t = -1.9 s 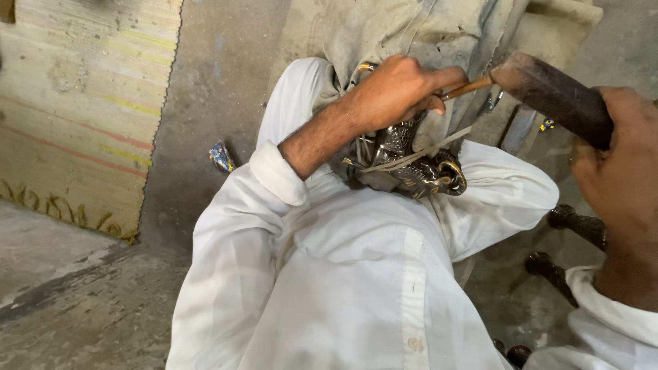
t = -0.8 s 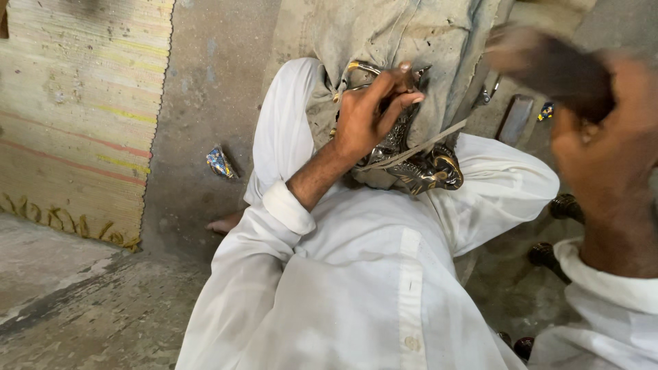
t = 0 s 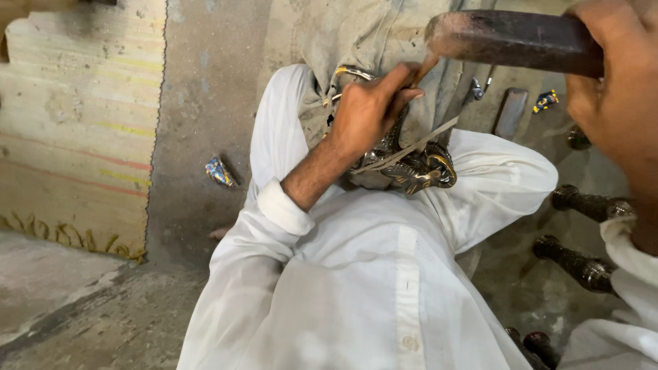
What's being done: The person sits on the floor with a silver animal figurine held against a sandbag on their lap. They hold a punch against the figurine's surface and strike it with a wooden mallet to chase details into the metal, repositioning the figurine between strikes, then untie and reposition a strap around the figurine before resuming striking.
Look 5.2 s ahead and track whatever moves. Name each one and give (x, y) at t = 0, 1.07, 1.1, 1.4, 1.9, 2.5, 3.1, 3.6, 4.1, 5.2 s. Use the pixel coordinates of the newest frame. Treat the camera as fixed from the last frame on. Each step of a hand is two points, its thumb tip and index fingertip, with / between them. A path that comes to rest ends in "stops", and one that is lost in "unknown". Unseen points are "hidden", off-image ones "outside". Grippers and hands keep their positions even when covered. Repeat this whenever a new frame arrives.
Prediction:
dark wooden mallet: (535, 42) (536, 92) (535, 92) (541, 99) (563, 79) (540, 86) (571, 82) (519, 121) (505, 143) (517, 117)
wooden-handled chasing punch: (422, 70) (445, 79) (446, 80) (447, 89) (433, 78) (440, 79) (454, 87) (459, 102) (467, 96) (441, 88)
left hand: (419, 94)/(414, 72) (424, 103)/(438, 71) (424, 103)/(437, 72) (425, 107)/(438, 79) (428, 104)/(424, 77) (433, 104)/(429, 78) (431, 110)/(446, 79) (430, 122)/(444, 96) (440, 111)/(455, 87) (429, 113)/(427, 89)
right hand: (586, 78)/(580, 45) (543, 122)/(564, 104) (544, 125)/(563, 105) (544, 121)/(567, 103) (550, 113)/(575, 91) (551, 107)/(567, 89) (553, 127)/(571, 106) (504, 155)/(526, 140) (497, 173)/(515, 156) (525, 144)/(540, 124)

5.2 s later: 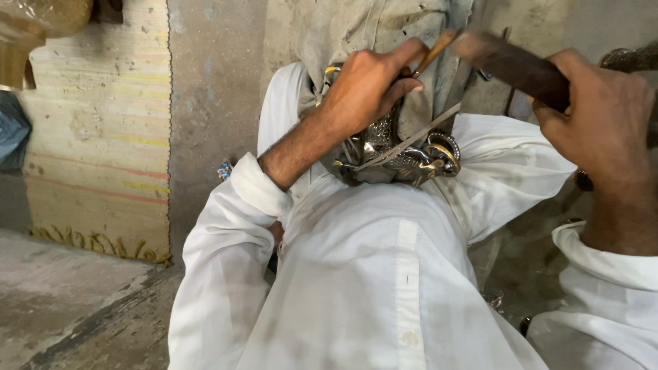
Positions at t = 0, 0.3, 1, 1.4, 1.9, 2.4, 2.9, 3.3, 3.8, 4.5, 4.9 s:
dark wooden mallet: (524, 72) (548, 53) (525, 96) (516, 116) (524, 110) (544, 87) (544, 88) (614, 78) (539, 91) (551, 99) (527, 113)
wooden-handled chasing punch: (431, 56) (438, 68) (457, 83) (460, 89) (465, 80) (461, 67) (458, 76) (450, 82) (446, 67) (462, 87) (462, 94)
left hand: (422, 85)/(416, 59) (425, 92)/(425, 63) (428, 101)/(440, 78) (434, 100)/(442, 82) (431, 101)/(444, 74) (431, 86)/(445, 60) (431, 93)/(446, 62) (432, 100)/(435, 74) (437, 92)/(437, 61) (431, 98)/(454, 74) (429, 110)/(447, 85)
right hand: (538, 101)/(552, 76) (554, 88)/(573, 74) (509, 132)/(534, 111) (495, 147)/(517, 130) (503, 142)/(525, 128) (542, 123)/(568, 103) (553, 119)/(575, 111) (566, 117)/(587, 103) (527, 125)/(555, 110) (536, 129)/(562, 116) (512, 141)/(539, 129)

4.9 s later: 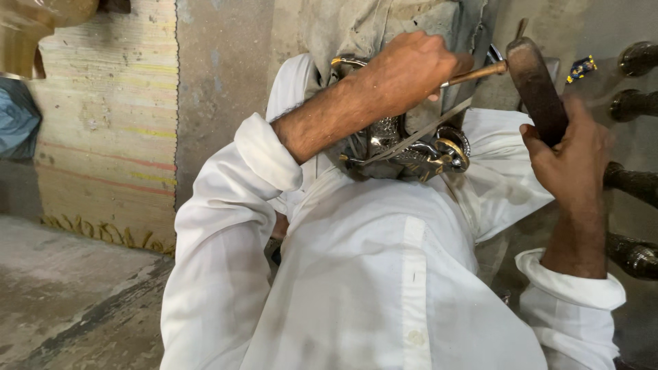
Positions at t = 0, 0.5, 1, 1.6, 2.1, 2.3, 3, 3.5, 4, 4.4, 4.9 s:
dark wooden mallet: (539, 95) (531, 106) (536, 95) (538, 99) (545, 86) (538, 80) (496, 72) (524, 54) (551, 62) (532, 55) (513, 39)
wooden-handled chasing punch: (469, 76) (470, 74) (460, 73) (456, 86) (449, 75) (443, 73) (392, 83) (419, 79) (436, 80) (390, 72) (406, 74)
left hand: (434, 95)/(453, 67) (441, 88)/(460, 63) (431, 87)/(454, 58) (424, 87)/(451, 68) (427, 92)/(438, 67) (425, 93)/(433, 66) (407, 91)/(403, 75) (417, 90)/(412, 74) (418, 96)/(425, 71) (398, 88)/(390, 60) (408, 89)/(402, 69)
right hand: (523, 124)/(552, 111) (499, 136)/(520, 123) (508, 117)/(536, 100) (544, 127)/(566, 113) (556, 109)/(584, 92) (559, 107)/(579, 88) (564, 89)/(555, 57) (594, 83)/(603, 76) (584, 94)/(599, 71) (569, 86)/(574, 64) (581, 73)/(562, 37)

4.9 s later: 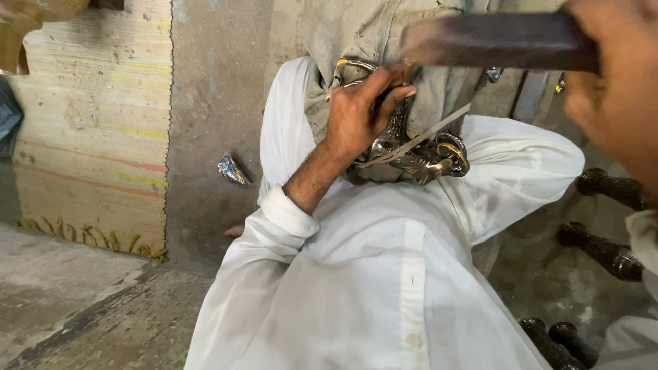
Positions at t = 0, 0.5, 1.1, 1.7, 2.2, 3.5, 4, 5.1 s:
dark wooden mallet: (514, 41) (612, 29) (623, 80) (561, 38) (521, 31) (552, 78) (573, 69) (448, 47)
wooden-handled chasing punch: (404, 75) (425, 74) (447, 80) (431, 71) (406, 82) (449, 81) (450, 79) (370, 93)
left hand: (406, 90)/(401, 70) (415, 95)/(415, 69) (428, 99)/(438, 74) (422, 93)/(414, 73) (406, 103)/(402, 79) (432, 103)/(439, 73) (424, 96)/(434, 74) (402, 92)/(388, 81)
right hand: (582, 76)/(565, 40) (571, 85)/(570, 46) (564, 95)/(587, 86) (585, 74)/(605, 62) (565, 65)/(581, 67) (579, 109)/(592, 99) (581, 107)/(598, 90) (536, 56)/(509, 25)

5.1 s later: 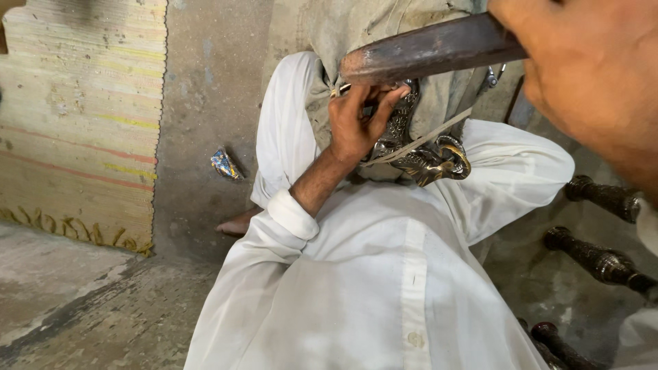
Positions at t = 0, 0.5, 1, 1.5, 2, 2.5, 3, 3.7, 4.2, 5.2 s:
dark wooden mallet: (452, 46) (518, 35) (499, 38) (477, 48) (565, 19) (482, 160) (476, 159) (478, 153) (480, 151) (484, 19)
wooden-handled chasing punch: (370, 90) (382, 68) (405, 80) (395, 87) (309, 60) (233, 137) hidden hidden (233, 82) (348, 57)
left hand: (402, 90)/(388, 79) (404, 78)/(395, 57) (404, 94)/(405, 66) (409, 97)/(399, 79) (339, 68)/(325, 56) (242, 129)/(238, 133) (251, 150)/(252, 147) (275, 151)/(281, 161) (250, 71)/(249, 71) (384, 61)/(365, 61)
right hand: (539, 59)/(515, 26) (580, 51)/(564, 17) (578, 43)/(569, 21) (565, 37)/(537, 10) (538, 68)/(581, 26) (452, 138)/(448, 138) (444, 128)/(442, 134) (445, 125)/(446, 133) (446, 123)/(444, 130) (475, 27)/outside

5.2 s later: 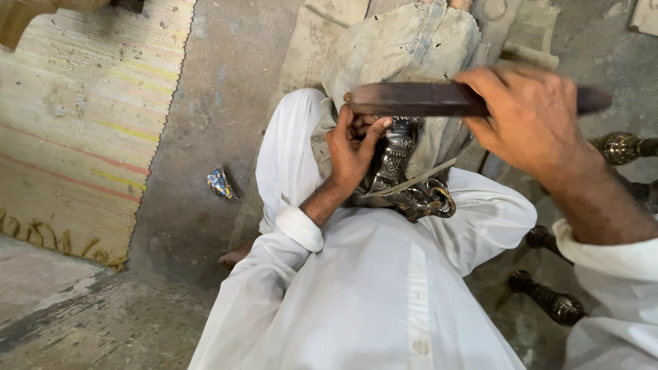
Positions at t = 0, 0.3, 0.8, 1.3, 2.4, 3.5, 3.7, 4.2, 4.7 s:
dark wooden mallet: (468, 100) (454, 54) (479, 48) (575, 54) (512, 157) (515, 167) (509, 166) (506, 115) (515, 122)
wooden-handled chasing punch: (357, 109) (370, 106) (395, 93) (415, 102) (426, 138) (435, 143) (433, 142) (386, 107) (417, 126)
left hand: (386, 117)/(370, 114) (393, 117)/(376, 116) (405, 117)/(397, 95) (412, 127)/(408, 105) (401, 138)/(426, 130) (415, 150)/(424, 137) (416, 147)/(425, 136) (396, 128)/(383, 117) (396, 134)/(419, 120)
right hand: (461, 104)/(464, 77) (463, 50)/(451, 39) (513, 67)/(497, 27) (550, 93)/(572, 65) (550, 181)/(551, 156) (534, 196)/(547, 176) (527, 188)/(542, 168) (514, 130)/(521, 110) (552, 149)/(557, 130)

